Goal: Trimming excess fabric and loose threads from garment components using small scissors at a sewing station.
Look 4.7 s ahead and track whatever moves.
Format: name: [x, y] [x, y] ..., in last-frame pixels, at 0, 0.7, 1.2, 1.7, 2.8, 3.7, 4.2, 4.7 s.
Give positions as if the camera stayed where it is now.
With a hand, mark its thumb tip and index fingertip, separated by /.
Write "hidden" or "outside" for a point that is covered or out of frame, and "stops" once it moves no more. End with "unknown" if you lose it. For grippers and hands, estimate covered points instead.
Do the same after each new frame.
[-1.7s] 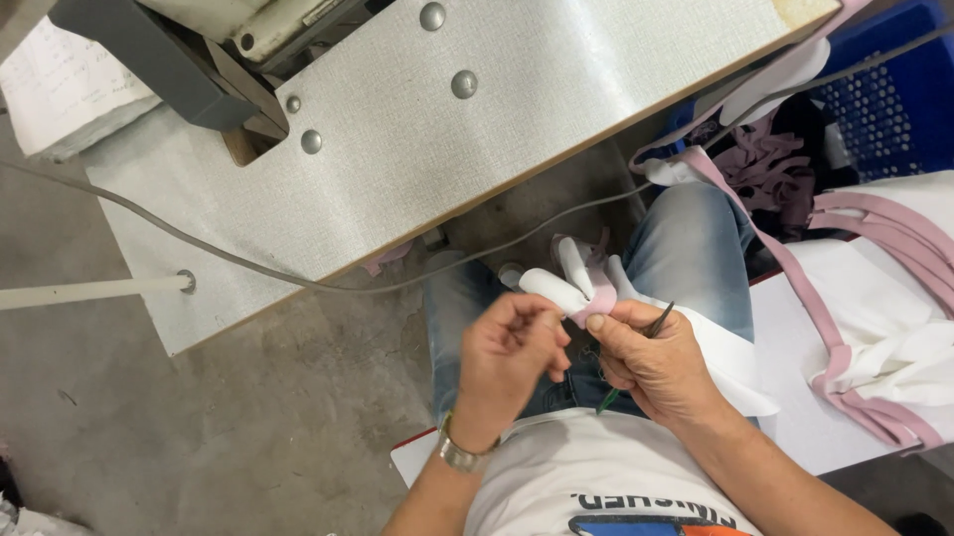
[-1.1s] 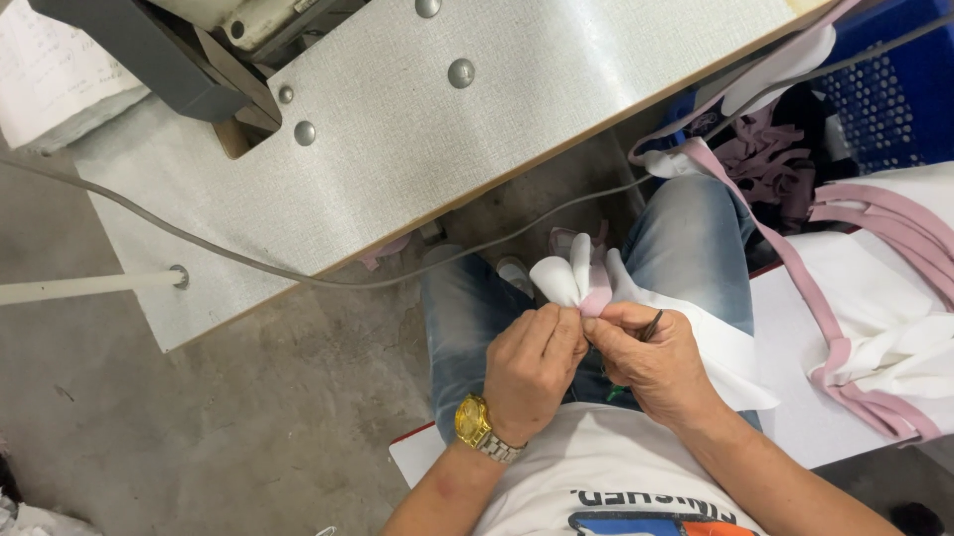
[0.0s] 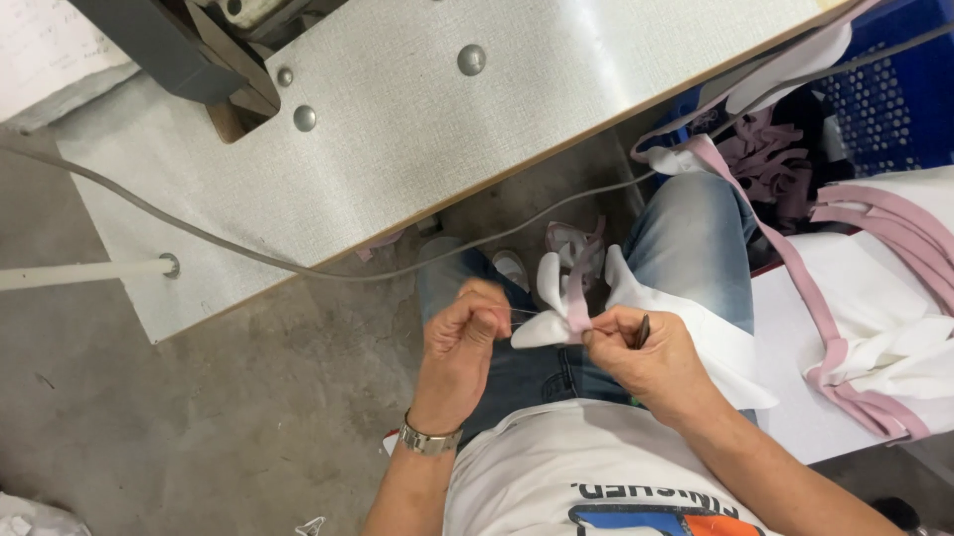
small scissors with green and black handles: [642, 339] [639, 367] [613, 381] [667, 425] [636, 389] [617, 429] [679, 359] [702, 416]
white fabric piece with pink binding: [563, 310] [541, 337] [491, 395] [482, 376] [514, 342] [512, 356] [562, 346] [614, 370]
left hand: [483, 305]/[498, 335] [494, 346]/[510, 327] [460, 372]/[475, 385] [458, 364]/[481, 371] [499, 405]/[521, 409] [472, 444]/[471, 447] [337, 403]/[350, 410] [413, 357]/[408, 365]
right hand: [587, 342]/[584, 337] [572, 358]/[543, 372] [595, 384]/[573, 412] [610, 419]/[576, 439] [553, 311]/[552, 358] [518, 373]/[533, 382] [642, 387]/[652, 382] [631, 395]/[649, 411]

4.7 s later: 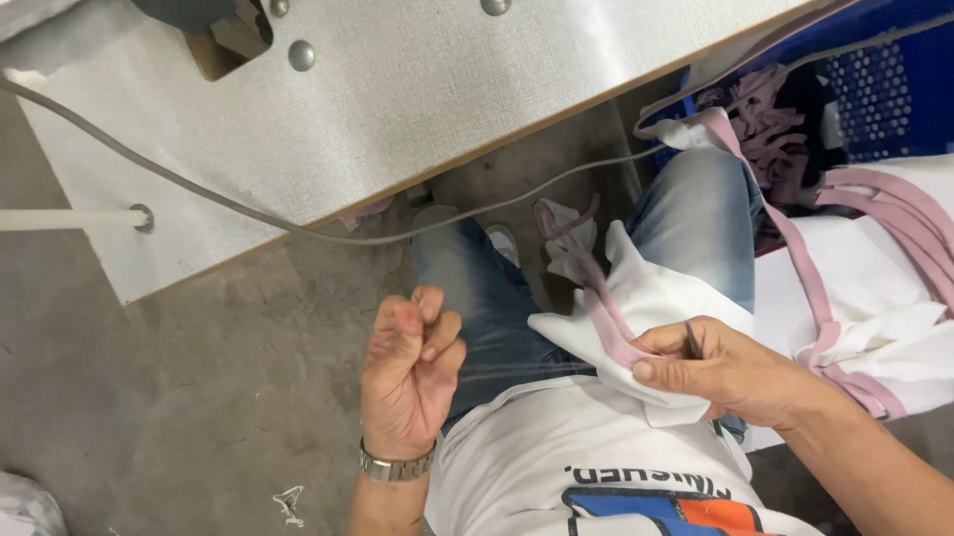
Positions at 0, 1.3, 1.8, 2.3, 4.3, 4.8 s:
small scissors with green and black handles: [707, 390] [719, 358] [727, 307] [642, 333] hidden [594, 397]
white fabric piece with pink binding: [619, 342] [625, 336] [640, 315] [568, 288] [476, 320] [469, 337]
left hand: [415, 321]/[409, 329] [602, 370]/[606, 384] [488, 389]/[457, 390] [586, 373]/[573, 293] [428, 354]/[430, 327] [453, 378]/[455, 361]
right hand: [635, 368]/[652, 384] [658, 360]/[644, 381] [680, 317]/[702, 349] [592, 299]/[571, 306] unknown

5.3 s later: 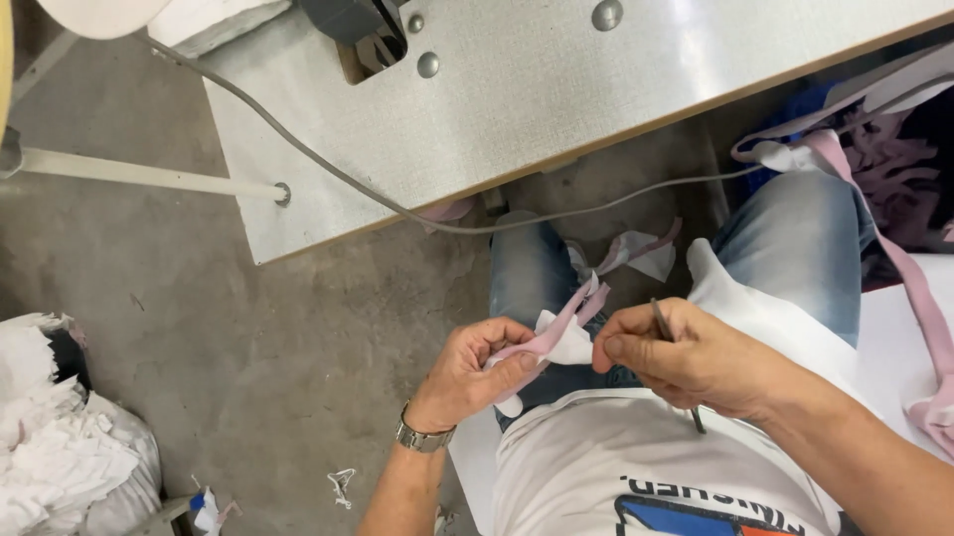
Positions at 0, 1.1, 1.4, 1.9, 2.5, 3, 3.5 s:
small scissors with green and black handles: [674, 357] [740, 315] [762, 313] [758, 311] [762, 313] [752, 321] [760, 319]
white fabric piece with pink binding: [552, 337] [676, 244] [736, 225] [703, 237] [703, 236] [688, 248] [678, 265]
left hand: [535, 358]/[537, 354] [655, 289]/[641, 284] [701, 262]/[710, 249] [689, 264]/[691, 266] [692, 274]/[704, 263] [672, 283]/[673, 289] [651, 283]/[651, 278]
right hand: [604, 342]/[602, 373] [713, 266]/[716, 271] [716, 274]/[701, 266] [694, 285]/[690, 277] [700, 278]/[695, 280] [692, 290]/[694, 293] [693, 292]/[692, 293]

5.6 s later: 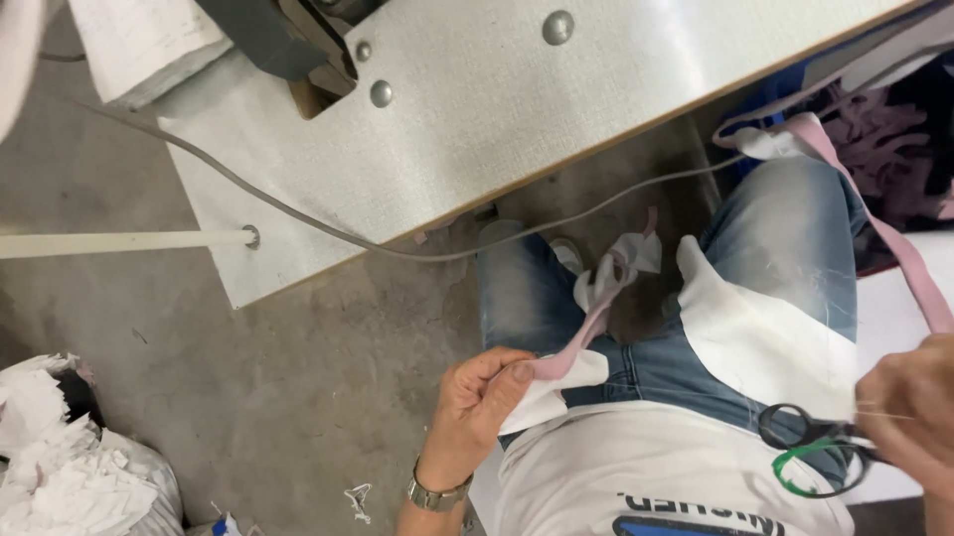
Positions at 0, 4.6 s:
small scissors with green and black handles: [835, 439] [728, 292]
white fabric piece with pink binding: [559, 369] [635, 305]
left hand: [524, 368]/[537, 373] [566, 233]/[584, 237]
right hand: [901, 354]/[894, 381] [662, 303]/[658, 313]

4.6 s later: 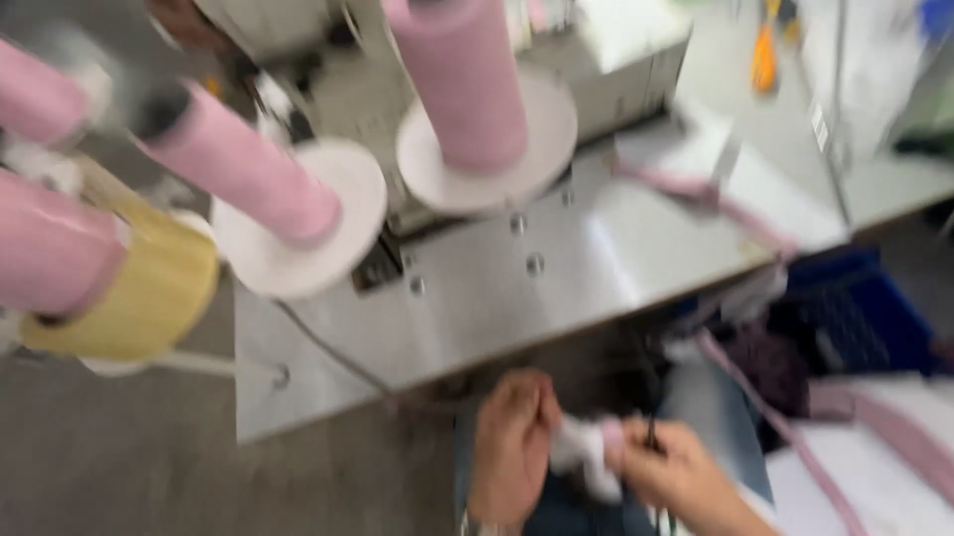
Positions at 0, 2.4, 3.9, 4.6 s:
small scissors with green and black handles: [653, 444] hidden [682, 507] [668, 470]
white fabric piece with pink binding: [586, 450] hidden [622, 474] [560, 459]
left hand: [532, 386]/[545, 391] [629, 392]/[618, 396] [408, 412]/[418, 416] [565, 467]/[571, 454]
right hand: [607, 452]/[606, 462] [622, 376]/[607, 382] [641, 487]/[657, 515] [619, 457]/[599, 451]

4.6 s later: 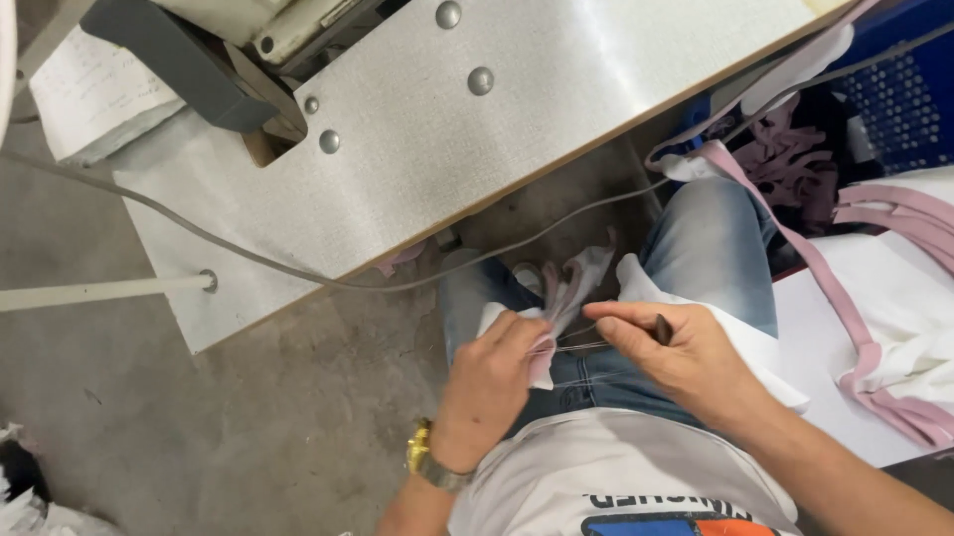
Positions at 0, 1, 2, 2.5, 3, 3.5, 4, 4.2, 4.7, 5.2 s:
small scissors with green and black handles: [663, 333] [846, 388] [650, 308] [573, 364] [679, 279] [724, 239] [650, 354] [623, 351] [613, 349] [614, 344]
white fabric piece with pink binding: [537, 335] [501, 368] [567, 286] [547, 379] [575, 325] [590, 315] [544, 318] [561, 302] [564, 310] [566, 311]
left hand: [542, 343]/[549, 328] [474, 351]/[482, 367] [313, 521]/[313, 529] [545, 395]/[534, 299] [536, 358]/[546, 314] [541, 326]/[549, 340] [534, 302]/[553, 314] [540, 300]/[549, 322] [542, 300]/[553, 316] [546, 303]/[556, 319]
right hand: [605, 325]/[584, 318] [743, 356]/[760, 401] [574, 312]/[600, 308] [573, 380]/[594, 375] [641, 310]/[669, 322] [666, 257]/[670, 275] [634, 324]/[633, 348] [596, 344]/[608, 364] stops

